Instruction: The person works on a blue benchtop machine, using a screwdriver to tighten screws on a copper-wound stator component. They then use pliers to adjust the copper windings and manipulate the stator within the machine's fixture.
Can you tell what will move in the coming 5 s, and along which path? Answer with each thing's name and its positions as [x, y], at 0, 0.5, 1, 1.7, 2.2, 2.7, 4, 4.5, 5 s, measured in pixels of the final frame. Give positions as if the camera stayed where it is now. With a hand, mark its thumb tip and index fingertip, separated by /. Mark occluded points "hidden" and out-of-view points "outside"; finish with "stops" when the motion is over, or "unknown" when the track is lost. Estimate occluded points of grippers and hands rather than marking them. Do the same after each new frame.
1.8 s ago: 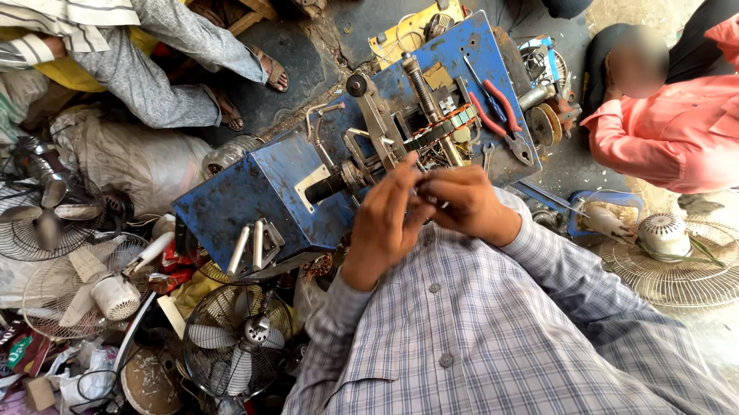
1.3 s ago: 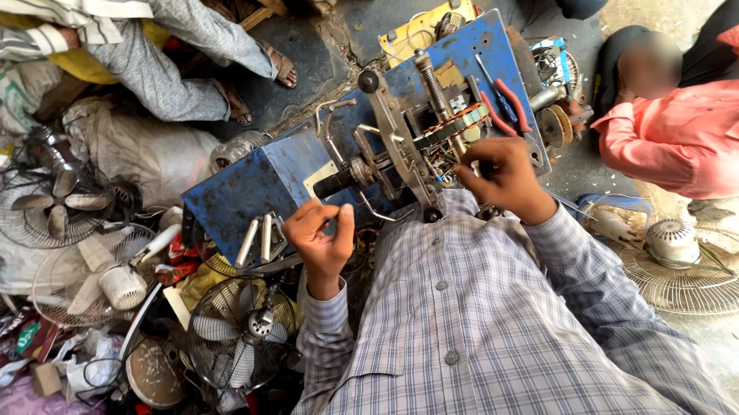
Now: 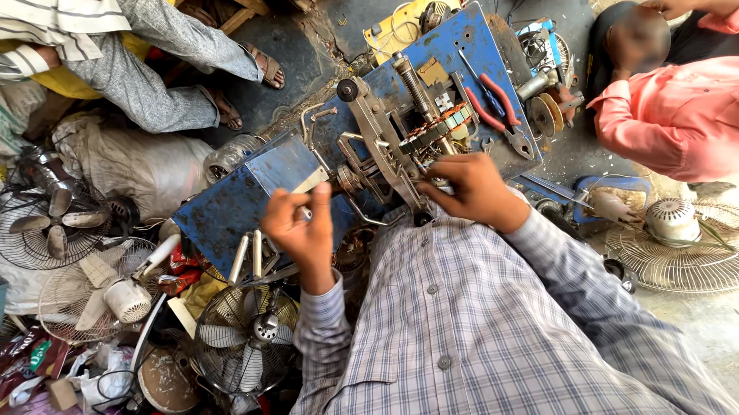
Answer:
left hand: [319, 184]/[312, 210] [266, 189]/[262, 223] [201, 207]/[210, 244] [416, 183]/[391, 153] [458, 215]/[427, 174] [324, 260]/[315, 275] [388, 210]/[371, 194] [390, 195]/[386, 201] [350, 200]/[337, 211]
right hand: [424, 185]/[423, 176] [427, 182]/[440, 181] [430, 190]/[445, 187] [419, 184]/[406, 162] [441, 220]/[443, 207] [447, 194]/[455, 184] [414, 217]/[420, 207] [457, 144]/[454, 128] [425, 181]/[427, 172]

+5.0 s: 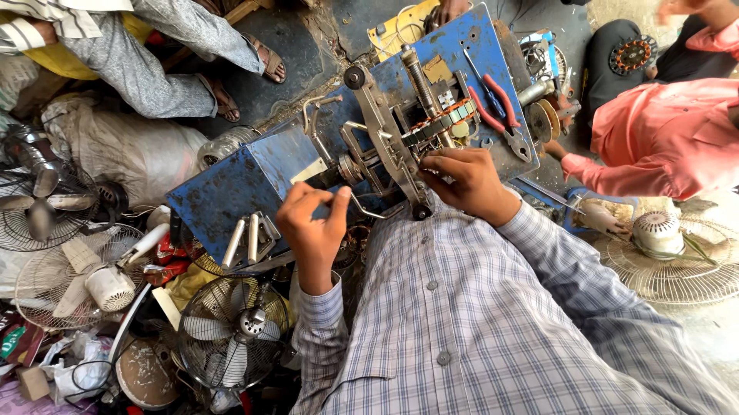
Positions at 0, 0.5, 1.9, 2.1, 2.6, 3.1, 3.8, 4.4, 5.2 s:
copper-wound stator: [440, 123] [440, 123] [440, 123] [440, 123] [447, 107] [441, 116] stops
left hand: [347, 189]/[333, 200] [438, 145]/[431, 144] [434, 156]/[433, 152] [430, 135]/[429, 133] [415, 41]/[419, 50] [396, 41]/[394, 55] [442, 179]/[439, 184] [448, 184]/[437, 189] [408, 73]/[406, 81]
right hand: [423, 175]/[426, 165] [435, 186]/[432, 174] [453, 139]/[443, 128] [450, 137]/[454, 131] [454, 119]/[455, 127] [459, 120]/[461, 120] [436, 98]/[435, 103] [456, 145]/[456, 137] [451, 87]/[444, 97]

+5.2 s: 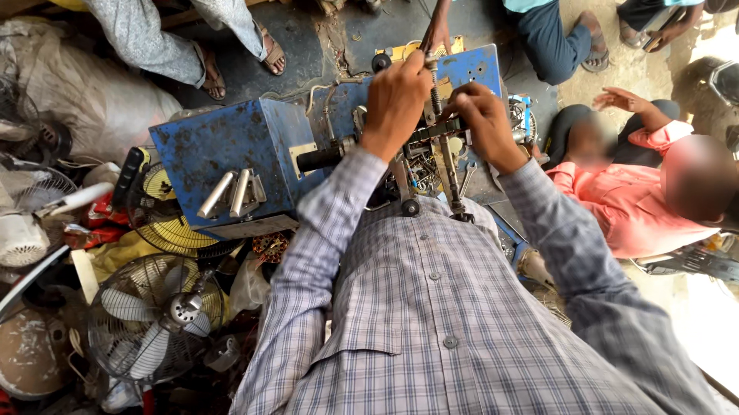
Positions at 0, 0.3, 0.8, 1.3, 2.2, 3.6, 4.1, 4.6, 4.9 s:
copper-wound stator: [440, 128] [434, 127] [448, 126] [437, 128] [450, 123] [456, 118] [461, 118] [452, 124] [449, 120]
left hand: [424, 80]/[420, 86] [443, 172]/[439, 164] [453, 96]/[442, 94] [426, 72]/[421, 81] [444, 71]/[435, 78] [444, 121]/[433, 127] [455, 114]/[442, 122] [442, 98]/[434, 100] [460, 177]/[451, 178]
right hand: [460, 103]/[450, 111] [446, 110]/[447, 109] [454, 139]/[456, 141] [460, 107]/[447, 114] [461, 130]/[462, 133] [457, 97]/[453, 106] [454, 145]/[459, 142] [463, 96]/[456, 109] [468, 122]/[466, 113]

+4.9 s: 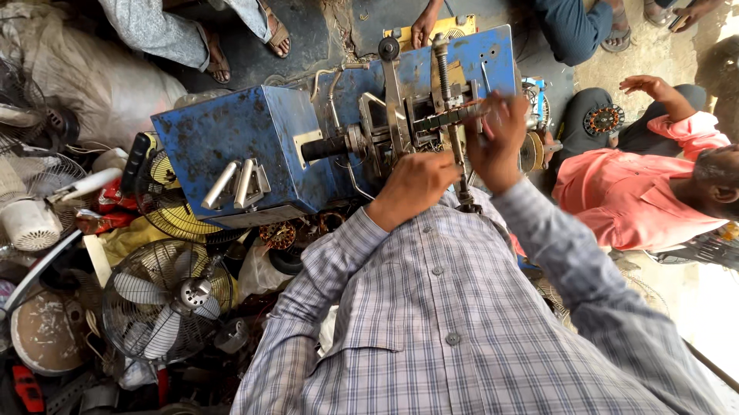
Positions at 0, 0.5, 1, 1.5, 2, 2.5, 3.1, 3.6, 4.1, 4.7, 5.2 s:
red-handled pliers: [504, 121] [504, 121] [504, 121] [504, 121] [504, 121] [504, 121] hidden hidden [501, 125] [585, 157] [497, 171]
left hand: [458, 175]/[448, 176] [452, 77]/[443, 81] [448, 149]/[445, 149] [469, 171]/[467, 163] [464, 166]/[456, 159] [457, 90]/[445, 83] [443, 91]/[427, 96] [455, 161]/[456, 141] [456, 173]/[456, 157] [466, 175]/[447, 163] [457, 205]/[459, 162]
right hand: [465, 119]/[463, 110] [461, 130]/[461, 132] [455, 91]/[454, 100] [460, 154]/[457, 141] [460, 151]/[459, 151] [461, 130]/[459, 132] [471, 94]/[457, 103] [472, 93]/[459, 105] [496, 137]/[513, 103] [548, 156]/[605, 139] [504, 185]/[551, 153]

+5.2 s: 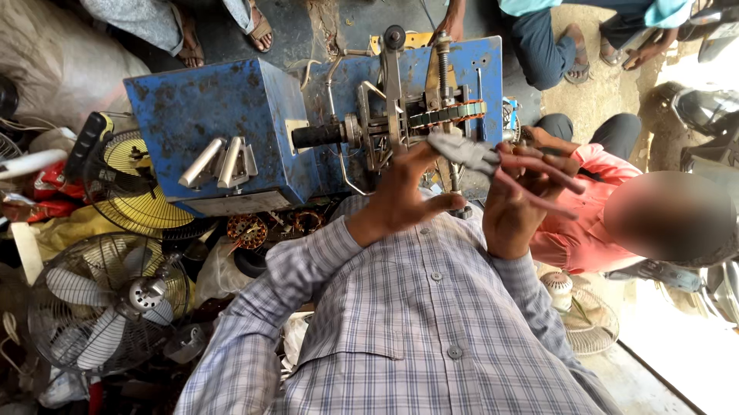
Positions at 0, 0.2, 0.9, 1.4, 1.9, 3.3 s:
red-handled pliers: [499, 167] [450, 177] [475, 127] [476, 124] [473, 121] [523, 126]
copper-wound stator: [447, 115] [447, 115] [443, 119] [439, 121] [440, 121] [460, 108]
left hand: [459, 196]/[461, 157] [434, 144]/[451, 150] [446, 129]/[441, 110] [442, 129]/[439, 114] [442, 129]/[439, 114] [451, 129]/[440, 136]
right hand: [502, 183]/[547, 157] [482, 230]/[504, 171] [488, 174]/[499, 135] [484, 172]/[497, 135] [479, 171]/[491, 122] [459, 132]/[460, 122]

